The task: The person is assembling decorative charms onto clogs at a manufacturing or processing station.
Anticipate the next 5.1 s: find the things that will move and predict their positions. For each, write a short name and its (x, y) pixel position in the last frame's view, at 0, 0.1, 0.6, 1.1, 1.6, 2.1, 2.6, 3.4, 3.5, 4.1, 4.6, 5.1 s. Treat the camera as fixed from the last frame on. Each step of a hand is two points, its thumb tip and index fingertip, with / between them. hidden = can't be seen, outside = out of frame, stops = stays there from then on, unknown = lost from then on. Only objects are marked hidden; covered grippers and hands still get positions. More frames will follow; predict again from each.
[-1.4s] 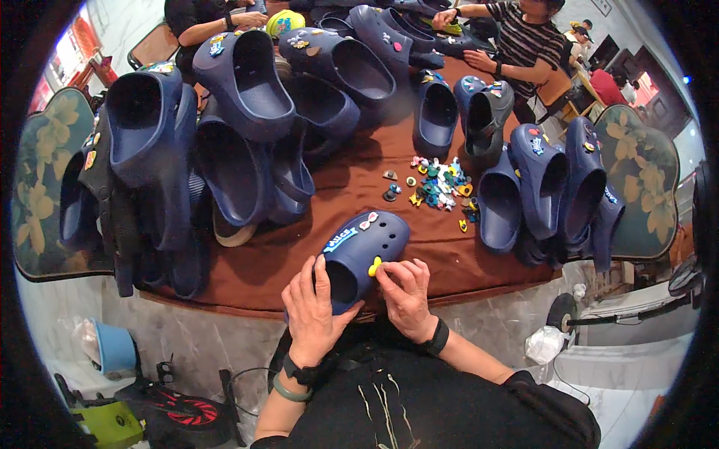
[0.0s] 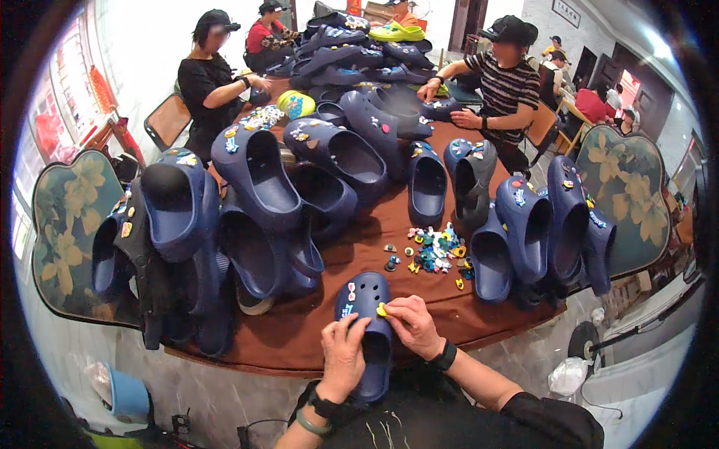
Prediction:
left hand: (356, 341)/(368, 320) (353, 340)/(366, 319) (349, 350)/(361, 317) (352, 341)/(347, 315) (355, 342)/(354, 316) (355, 348)/(362, 320) stops
right hand: (389, 318)/(385, 308) (391, 320)/(389, 309) (396, 316)/(392, 306) (381, 324)/(376, 311) (379, 317)/(384, 310) (386, 324)/(387, 316) (388, 328)/(387, 319) (394, 314)/(392, 307) (397, 311)/(394, 306) (402, 318)/(395, 310) (394, 314)/(394, 302) (425, 299)/(429, 296)

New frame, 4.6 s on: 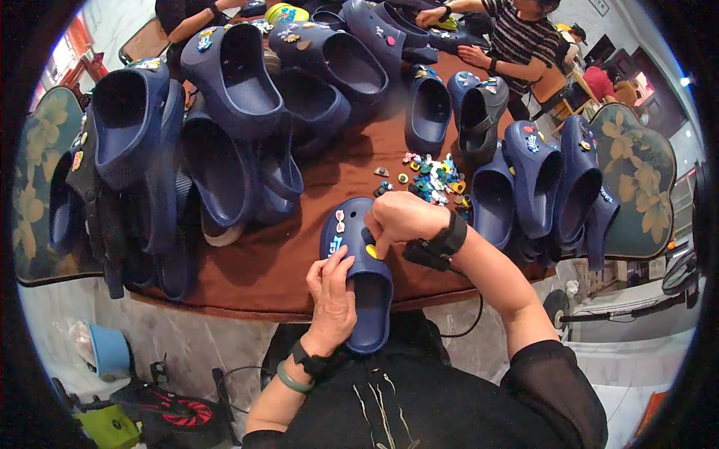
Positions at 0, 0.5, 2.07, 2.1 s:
yellow and black charm: (409, 198) (409, 198) (363, 216) (364, 217)
right hand: (380, 253)/(381, 238) (414, 239)/(418, 235) (385, 224)/(374, 213) (386, 224)/(374, 213)

